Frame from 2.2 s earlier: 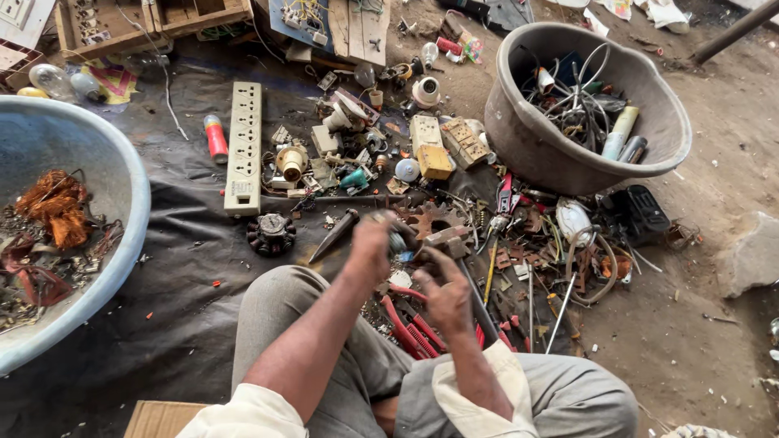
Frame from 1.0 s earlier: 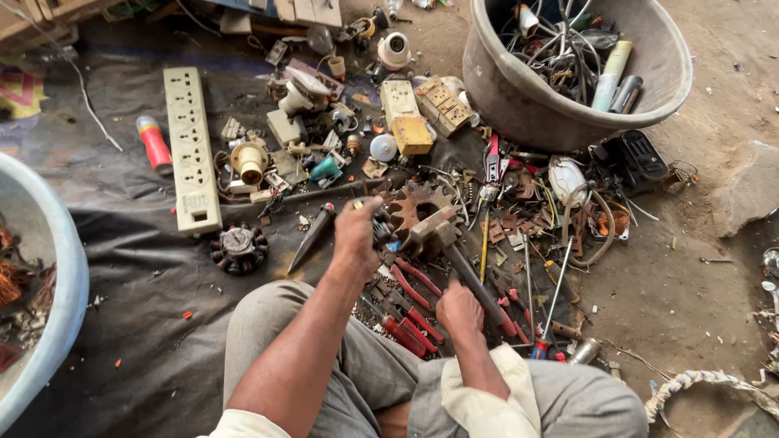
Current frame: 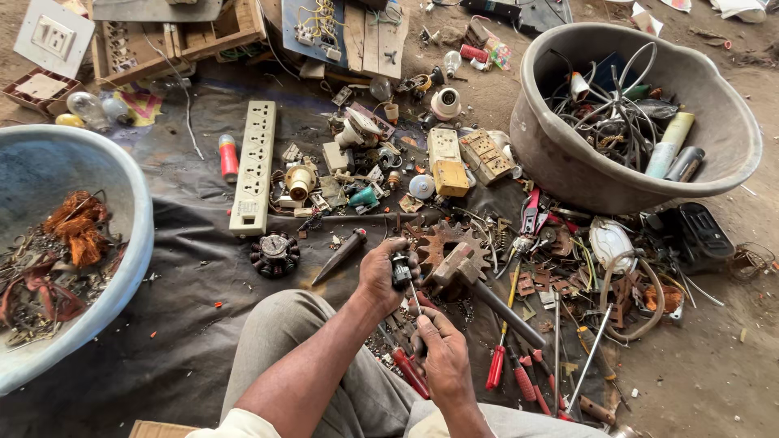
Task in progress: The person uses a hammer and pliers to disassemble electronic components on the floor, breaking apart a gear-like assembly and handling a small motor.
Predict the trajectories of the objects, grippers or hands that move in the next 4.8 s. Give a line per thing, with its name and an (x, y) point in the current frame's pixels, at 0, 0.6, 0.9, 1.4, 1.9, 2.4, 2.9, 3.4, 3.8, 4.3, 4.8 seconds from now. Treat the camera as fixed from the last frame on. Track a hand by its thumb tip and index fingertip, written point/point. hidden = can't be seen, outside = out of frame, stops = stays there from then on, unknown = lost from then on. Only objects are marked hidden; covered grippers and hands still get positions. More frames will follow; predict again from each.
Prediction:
left hand: (403, 238)/(407, 244) (407, 244)/(405, 244) (407, 246)/(406, 242) (407, 251)/(404, 246) (399, 253)/(400, 248) (403, 254)/(403, 249) (375, 237)/(406, 239) (378, 239)/(407, 245) (383, 240)/(409, 242) (387, 243)/(412, 245) (388, 243)/(411, 244)
right hand: (423, 319)/(410, 310) (426, 312)/(410, 305) (435, 311)/(413, 308) (425, 315)/(403, 315) (416, 322)/(421, 297) (423, 318)/(427, 304) (434, 318)/(421, 326) (419, 319)/(429, 321) (427, 315)/(418, 322) (432, 314)/(426, 319) (426, 315)/(433, 316)

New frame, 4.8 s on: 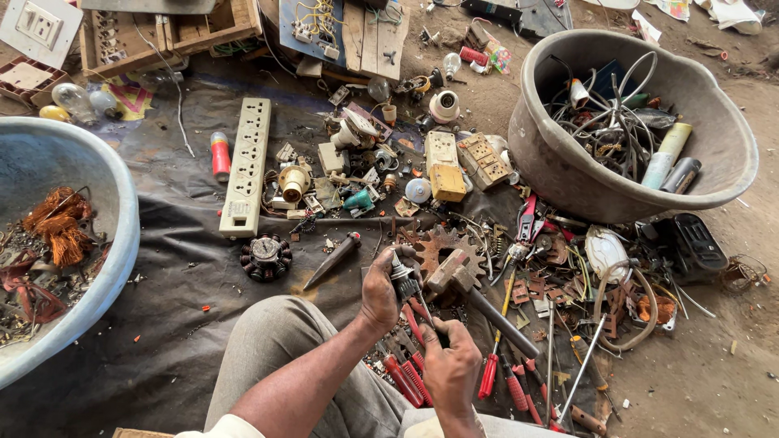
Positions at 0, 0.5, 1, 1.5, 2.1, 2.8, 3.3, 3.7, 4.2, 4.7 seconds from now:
small black and metal electrical component: (404, 280) (407, 279) (409, 281) (410, 280) (418, 292) (415, 289) stops
green-handled screwdriver: (433, 325) (436, 321) (439, 322) (443, 325) (452, 318) (454, 319) (420, 323) stops
left hand: (387, 250)/(410, 252) (392, 251)/(413, 255) (395, 253)/(411, 254) (397, 255)/(414, 255) (407, 260)/(426, 268) (403, 256)/(418, 263) (405, 258)/(407, 257) (403, 258)/(406, 259) (403, 258)/(405, 260) (407, 264)/(408, 264)
right hand: (424, 325)/(430, 326) (435, 330)/(430, 330) (435, 326)/(441, 324) (434, 322)/(450, 323) (435, 308)/(432, 309) (436, 309)/(438, 306) (423, 325)/(414, 314) stops

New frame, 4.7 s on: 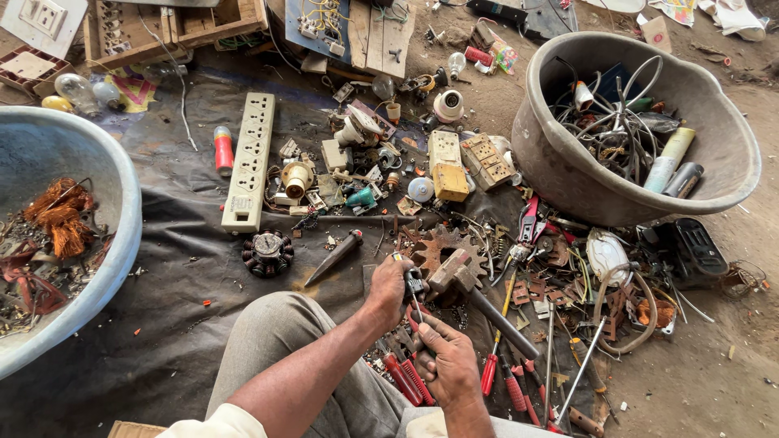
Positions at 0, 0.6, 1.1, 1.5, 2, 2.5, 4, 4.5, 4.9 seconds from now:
right hand: (425, 325)/(416, 311) (432, 324)/(421, 329) (427, 326)/(440, 318) (428, 326)/(424, 330) (437, 322)/(430, 331) (426, 324)/(440, 321) (431, 326)/(430, 326) (428, 329)/(437, 320) (424, 329)/(442, 313)

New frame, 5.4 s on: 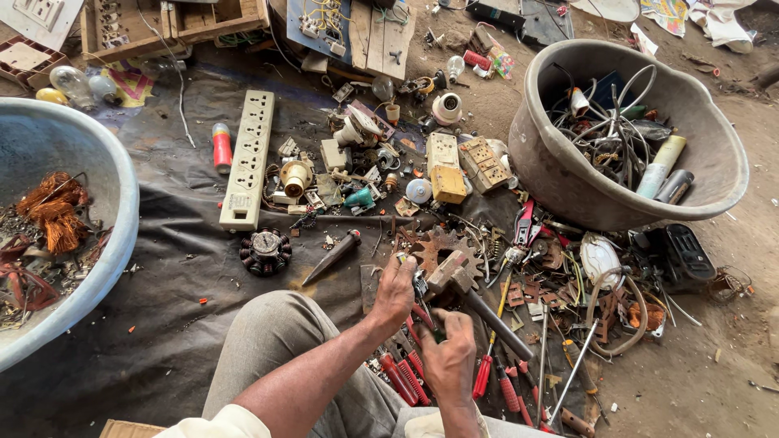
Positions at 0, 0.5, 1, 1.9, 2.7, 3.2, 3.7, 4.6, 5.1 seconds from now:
small black and metal electrical component: (417, 281) (418, 280) (418, 281) (418, 279) (421, 282) (433, 294) (431, 289) (420, 282) (425, 290)
green-handled screwdriver: (435, 328) (433, 327) (429, 323) (435, 323) (437, 330) (457, 326) (459, 326) (449, 332) (445, 339)
left hand: (410, 256)/(417, 264) (410, 256)/(415, 266) (411, 259)/(418, 267) (413, 256)/(418, 264) (420, 260)/(426, 270) (443, 295)/(450, 293) (441, 287)/(446, 286) (423, 255)/(422, 261) (430, 254)/(431, 259)
right hand: (422, 333)/(436, 317) (425, 331)/(435, 328) (434, 325)/(423, 318) (431, 324)/(438, 328) (430, 323)/(442, 330) (443, 308)/(439, 303) (446, 307)/(443, 305) (439, 331)/(438, 311) (445, 346)/(435, 324)

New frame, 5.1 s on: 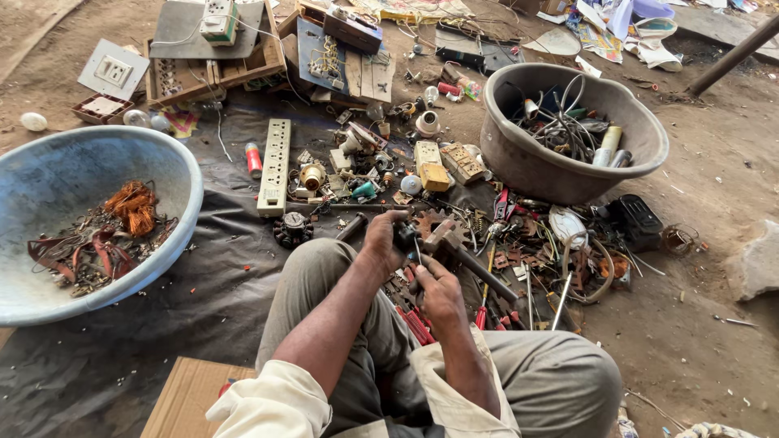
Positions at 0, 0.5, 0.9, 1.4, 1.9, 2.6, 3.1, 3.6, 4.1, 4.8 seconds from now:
small black and metal electrical component: (404, 237) (403, 241) (396, 237) (394, 238) (396, 238) (398, 248) stops
green-handled screwdriver: (421, 265) (417, 271) (410, 262) (407, 262) (412, 269) (412, 277) (411, 275) (411, 271) (415, 279) (419, 283)
left hand: (404, 208)/(406, 214) (398, 209)/(400, 218) (390, 208)/(395, 217) (389, 210)/(392, 216) (396, 213)/(397, 218) (397, 228)/(398, 234) stops
right hand: (421, 268)/(413, 257) (416, 272)/(407, 262) (407, 265)/(401, 256) (406, 264)/(400, 254) (415, 267)/(402, 259) (412, 280)/(404, 272) (414, 272)/(413, 267) (405, 275)/(409, 265) (409, 277)/(415, 274) (407, 282)/(417, 285)

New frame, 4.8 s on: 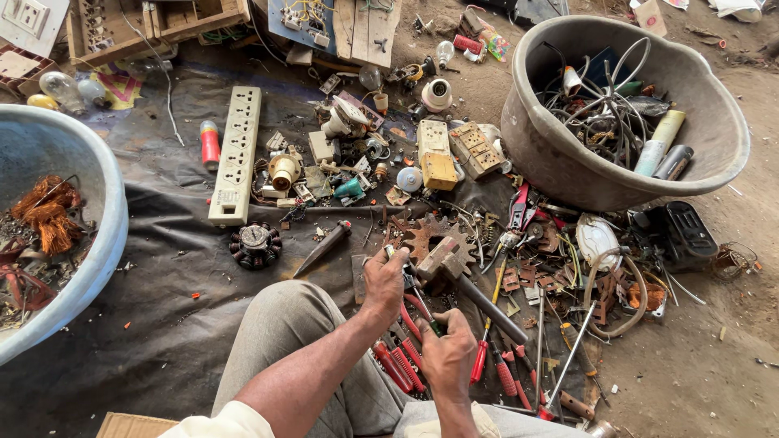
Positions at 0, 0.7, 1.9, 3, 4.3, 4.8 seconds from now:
small black and metal electrical component: (405, 273) (404, 272) (419, 285) (413, 272) stops
left hand: (404, 249)/(408, 254) (402, 248)/(405, 256) (425, 262)/(424, 278) (408, 245)/(411, 253) (411, 247)/(413, 255) (416, 256)/(419, 265)
right hand: (417, 320)/(429, 322) (419, 319)/(429, 314) (430, 305)/(425, 307) (431, 318)/(424, 304) (422, 318)/(414, 305) (421, 322)/(418, 309)

